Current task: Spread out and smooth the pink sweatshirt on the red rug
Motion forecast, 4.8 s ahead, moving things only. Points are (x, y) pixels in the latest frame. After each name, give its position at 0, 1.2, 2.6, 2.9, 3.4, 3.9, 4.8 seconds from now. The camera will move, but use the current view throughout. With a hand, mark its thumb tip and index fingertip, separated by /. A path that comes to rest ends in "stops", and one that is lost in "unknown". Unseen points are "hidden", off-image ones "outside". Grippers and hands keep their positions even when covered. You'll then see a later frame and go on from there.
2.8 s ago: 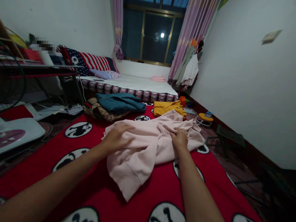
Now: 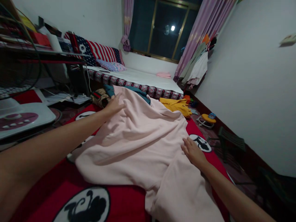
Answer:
pink sweatshirt: (146, 148) (147, 146) (150, 139) (150, 140) (149, 141) (154, 140) (153, 140)
left hand: (125, 103)/(121, 92) (125, 117)/(116, 109) (147, 107)/(148, 106) (154, 116)/(152, 105) (153, 118)/(151, 113) (150, 128)/(146, 120) (149, 128)/(146, 121)
right hand: (182, 145)/(182, 139) (184, 139)/(190, 132) unknown

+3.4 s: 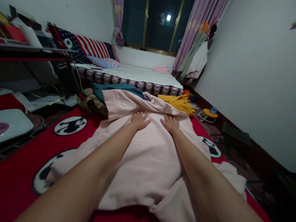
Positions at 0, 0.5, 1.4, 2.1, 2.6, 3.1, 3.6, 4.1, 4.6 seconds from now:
pink sweatshirt: (147, 147) (153, 145) (152, 145) (146, 145) (142, 145) (146, 149) (150, 147) (150, 149) (147, 149)
left hand: (151, 120)/(148, 113) (147, 132)/(143, 123) (146, 132)/(142, 124) (121, 126)/(122, 117) (103, 145)/(109, 132) (111, 165)/(102, 169) (149, 136)/(149, 127) (150, 140)/(150, 128) unknown
right hand: (161, 119)/(165, 114) (166, 131)/(170, 125) (169, 132)/(171, 127) (170, 132)/(171, 127) (170, 132)/(171, 128) (170, 132)/(171, 128) (177, 132)/(174, 128) (201, 140)/(200, 138) (171, 135)/(172, 126)

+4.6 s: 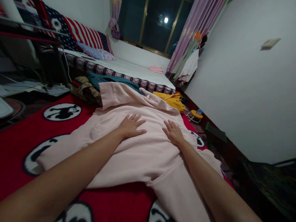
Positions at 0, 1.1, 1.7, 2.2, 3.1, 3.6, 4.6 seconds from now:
pink sweatshirt: (141, 141) (134, 131) (136, 130) (137, 130) (144, 119) stops
right hand: (164, 127)/(165, 120) (188, 112)/(189, 106) (170, 134)/(172, 131) (168, 135)/(171, 137) (183, 122)/(183, 121) (186, 139)/(187, 132) (184, 137)/(186, 133)

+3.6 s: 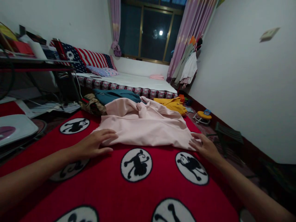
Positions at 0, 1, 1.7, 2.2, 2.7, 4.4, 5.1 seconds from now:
pink sweatshirt: (144, 125) (144, 125) (143, 127) (147, 140) (148, 137) hidden (150, 139)
left hand: (113, 144)/(119, 137) (107, 134)/(100, 132) (104, 126)/(99, 117) (97, 135)/(99, 126) (135, 151)/(139, 137) (143, 135)/(145, 124) (148, 147)/(151, 136)
right hand: (190, 141)/(190, 134) (188, 140)/(190, 136) (192, 138)/(193, 133) (199, 157)/(197, 153) (166, 144)/(164, 137) unknown

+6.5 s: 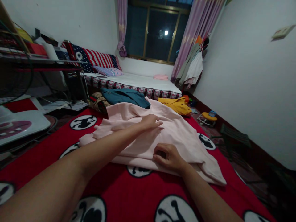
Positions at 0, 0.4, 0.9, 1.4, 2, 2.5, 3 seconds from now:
pink sweatshirt: (153, 137) (151, 136) (150, 135) (146, 134) (140, 133) (150, 135) (157, 136)
left hand: (163, 123)/(159, 123) (164, 126)/(158, 125) (157, 115)/(155, 116) (156, 142)/(161, 134) (158, 149)/(168, 153) (158, 148)/(165, 140) (119, 136)/(121, 125)
right hand: (154, 157)/(155, 157) (154, 157)/(155, 156) (154, 158)/(155, 157) (155, 156)/(154, 156) (211, 167)/(211, 167) (191, 164)/(186, 149) (184, 169)/(179, 151)

